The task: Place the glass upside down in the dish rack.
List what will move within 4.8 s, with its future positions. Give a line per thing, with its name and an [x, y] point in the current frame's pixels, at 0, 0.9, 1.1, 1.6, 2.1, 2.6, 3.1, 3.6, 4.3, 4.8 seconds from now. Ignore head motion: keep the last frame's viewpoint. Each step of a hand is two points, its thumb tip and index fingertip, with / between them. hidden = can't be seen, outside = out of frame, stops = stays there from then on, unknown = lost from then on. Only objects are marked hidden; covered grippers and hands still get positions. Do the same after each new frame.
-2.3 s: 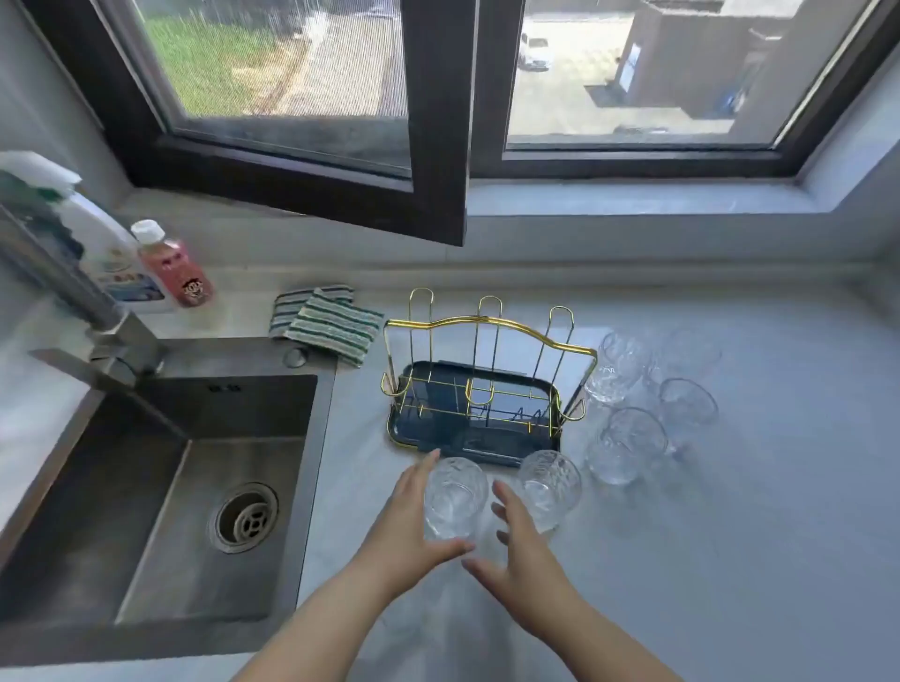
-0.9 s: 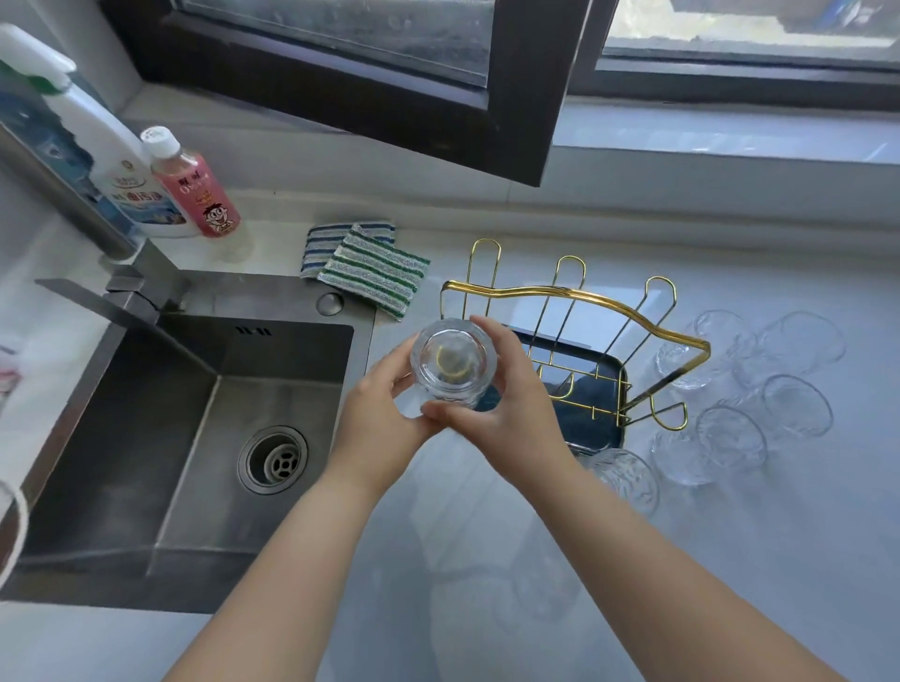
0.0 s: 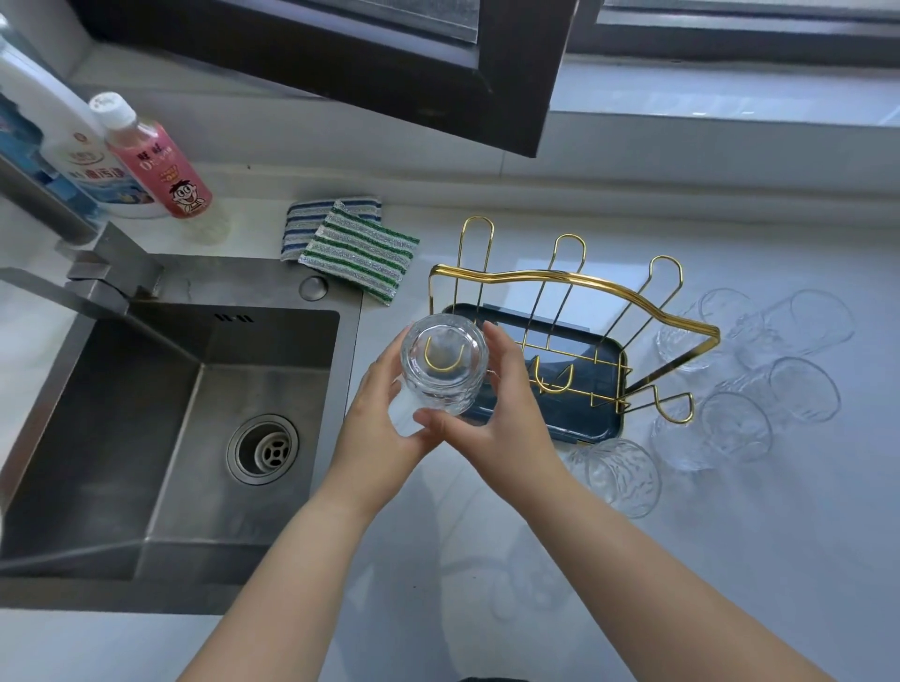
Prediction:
clear patterned glass tumbler: [613, 477] [609, 477] [608, 477] [623, 498] [654, 472] [565, 369] [546, 376] [547, 382] [538, 382] [538, 382]
left hand: [458, 418]/[421, 330] [630, 536]/[604, 429] [632, 529]/[617, 439] [655, 558]/[629, 464] [652, 544]/[627, 421] [561, 423]/[560, 304] [518, 418]/[512, 328] [539, 435]/[524, 320] [753, 502]/[687, 400] [758, 467]/[724, 387]
right hand: [414, 417]/[477, 323] [589, 524]/[629, 448] [579, 514]/[617, 441] [625, 557]/[656, 450] [663, 544]/[684, 422] [531, 428]/[588, 317] [515, 419]/[556, 332] [536, 435]/[599, 340] [737, 494]/[774, 446] [717, 468]/[731, 407]

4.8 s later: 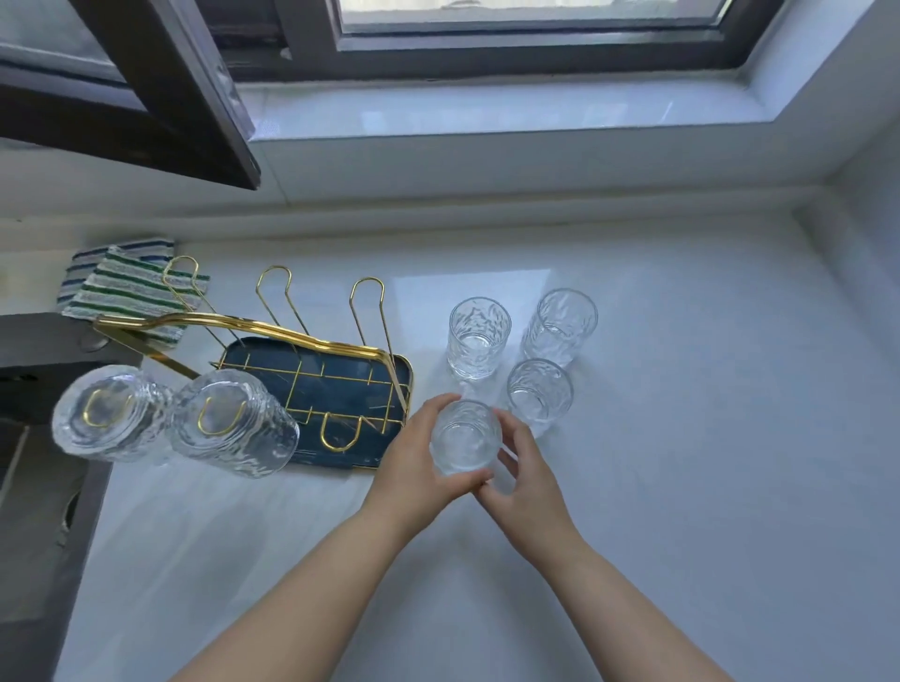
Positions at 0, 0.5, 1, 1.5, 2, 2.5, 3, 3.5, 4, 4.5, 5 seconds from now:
clear patterned glass tumbler: [465, 437] [459, 537] [338, 449] [326, 426] [340, 435] stops
clear patterned glass tumbler: [537, 394] [537, 394] [537, 394] [537, 394] [537, 394] [537, 394] [537, 394] [543, 391] [528, 407] [434, 372] [353, 227]
left hand: [493, 474]/[466, 396] [483, 613]/[426, 480] [346, 565]/[269, 388] [353, 479]/[308, 383] [356, 483]/[308, 384] [400, 517]/[355, 415] [546, 444]/[492, 369] [566, 417]/[548, 356] [560, 464]/[511, 364] [449, 452]/[412, 289] [369, 290]/[331, 194]
right hand: [469, 477]/[482, 414] [460, 619]/[433, 494] [313, 530]/[350, 382] [317, 482]/[324, 376] [330, 489]/[340, 384] [383, 514]/[417, 403] [527, 451]/[578, 384] [521, 433]/[536, 369] [566, 446]/[529, 372] [455, 437]/[488, 267] [328, 294]/[349, 171]

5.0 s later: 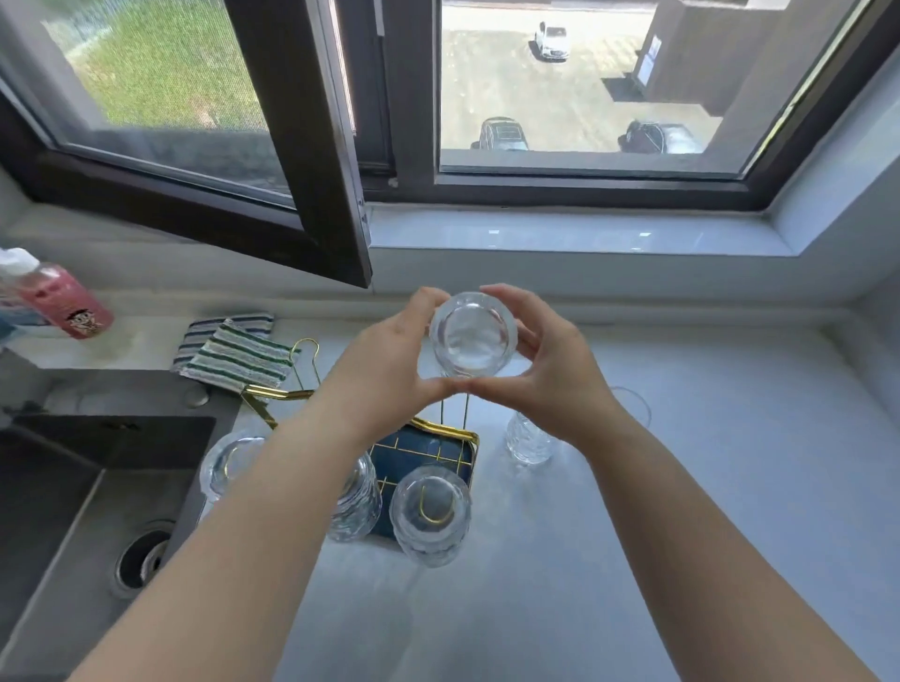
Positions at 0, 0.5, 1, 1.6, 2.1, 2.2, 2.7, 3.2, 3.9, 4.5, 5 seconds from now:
clear patterned glass tumbler: [472, 336] [455, 384] [462, 385] [452, 400] stops
clear patterned glass tumbler: [532, 439] [532, 439] [532, 439] [532, 439] [532, 439] [542, 416] [561, 416] [522, 390] [369, 346] [376, 363] [377, 372]
left hand: [482, 386]/[460, 311] [446, 416]/[430, 367] [453, 417]/[445, 364] [594, 462]/[535, 388] [569, 436]/[504, 388] [570, 437]/[517, 389] [597, 437]/[546, 390] [521, 454]/[478, 364] [375, 380]/[363, 325] [378, 393]/[374, 345] [494, 372]/[466, 288]
right hand: [452, 388]/[476, 296] [441, 422]/[454, 352] [445, 424]/[462, 355] [557, 459]/[580, 384] [541, 477]/[567, 409] [539, 469]/[562, 405] [568, 474]/[594, 409] [528, 447]/[545, 337] [370, 385]/[349, 304] [388, 407]/[363, 332] [495, 378]/[509, 305]

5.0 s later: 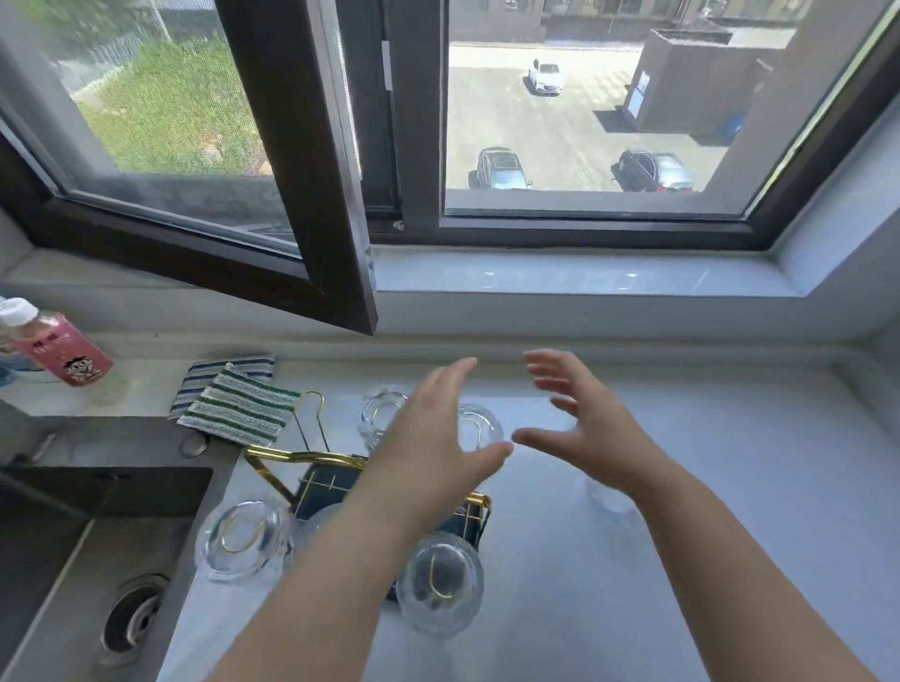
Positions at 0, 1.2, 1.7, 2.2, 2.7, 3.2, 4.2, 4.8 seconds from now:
clear patterned glass tumbler: [612, 492] [650, 454] [490, 432] [256, 354] [300, 395] [305, 406] stops
left hand: [509, 435]/[478, 345] [685, 493]/[651, 425] [488, 510]/[465, 398] [285, 393]/[244, 328] [307, 435]/[290, 376] [298, 445]/[303, 388] [288, 445]/[293, 374] [221, 626]/[236, 479]
right hand: [509, 436]/[522, 359] [638, 494]/[664, 426] [526, 464]/[517, 369] [248, 409]/[234, 310] [286, 435]/[279, 358] [302, 448]/[284, 374] [306, 449]/[290, 364] [237, 573]/[234, 462]

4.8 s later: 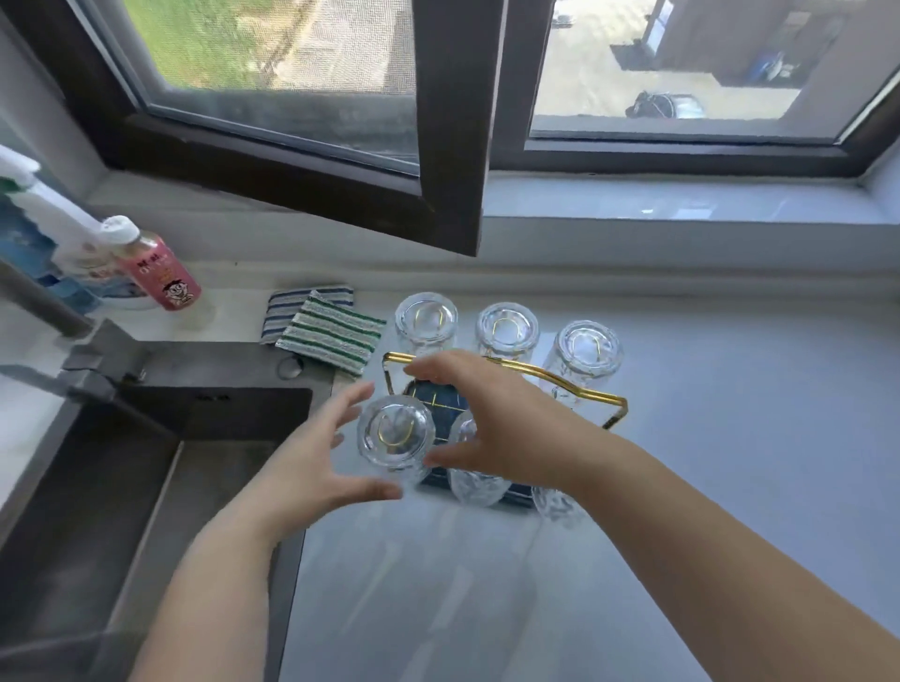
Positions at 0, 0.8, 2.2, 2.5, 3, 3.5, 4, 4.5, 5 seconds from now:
clear patterned glass tumbler: [477, 464] [477, 464] [491, 446] stops
clear patterned glass tumbler: [558, 499] [558, 499] [558, 499] [558, 499] [586, 471] stops
left hand: [410, 500]/[388, 380] [414, 484]/[391, 405] [490, 471]/[480, 392] [532, 485]/[520, 381] [608, 501]/[594, 391] [607, 503]/[597, 396] [631, 507]/[619, 396] [576, 373]/[572, 300] [575, 372]/[571, 311]
right hand: [419, 456]/[400, 360] [382, 473]/[391, 373] [477, 492]/[485, 383] [551, 510]/[552, 403] [582, 526]/[597, 414] [584, 519]/[605, 411] [608, 520]/[619, 420] [582, 392]/[597, 312] [567, 386]/[589, 300]

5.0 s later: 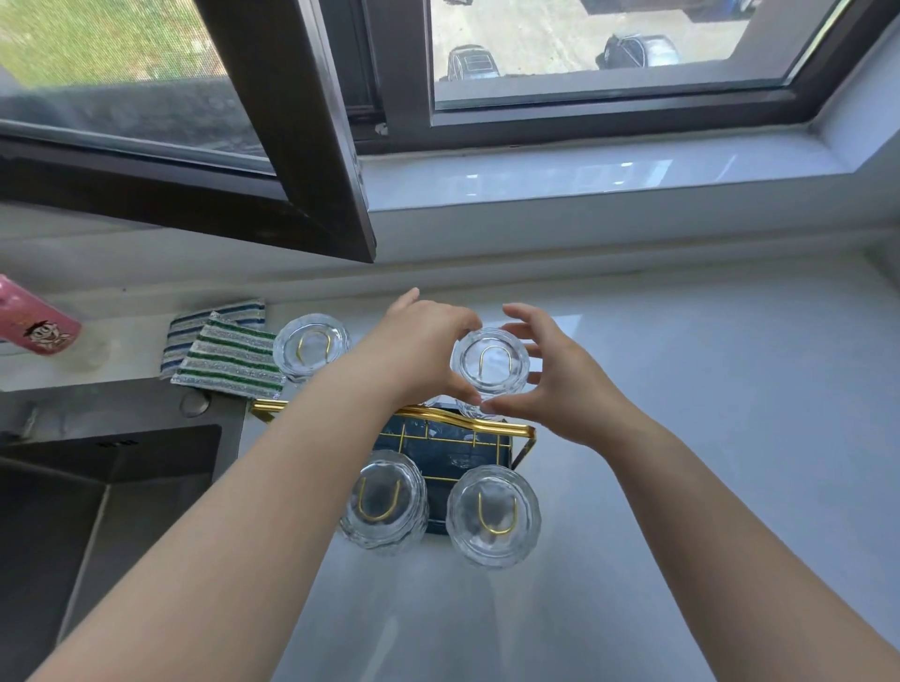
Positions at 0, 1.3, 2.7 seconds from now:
clear patterned glass tumbler: [491, 364] [482, 400] hidden
clear patterned glass tumbler: hidden [407, 353] [403, 386]
left hand: [486, 393]/[482, 319] [409, 391]/[403, 304] [313, 392]/[300, 309]
right hand: [477, 410]/[499, 305] [407, 388]/[414, 297] [318, 388]/[307, 302]

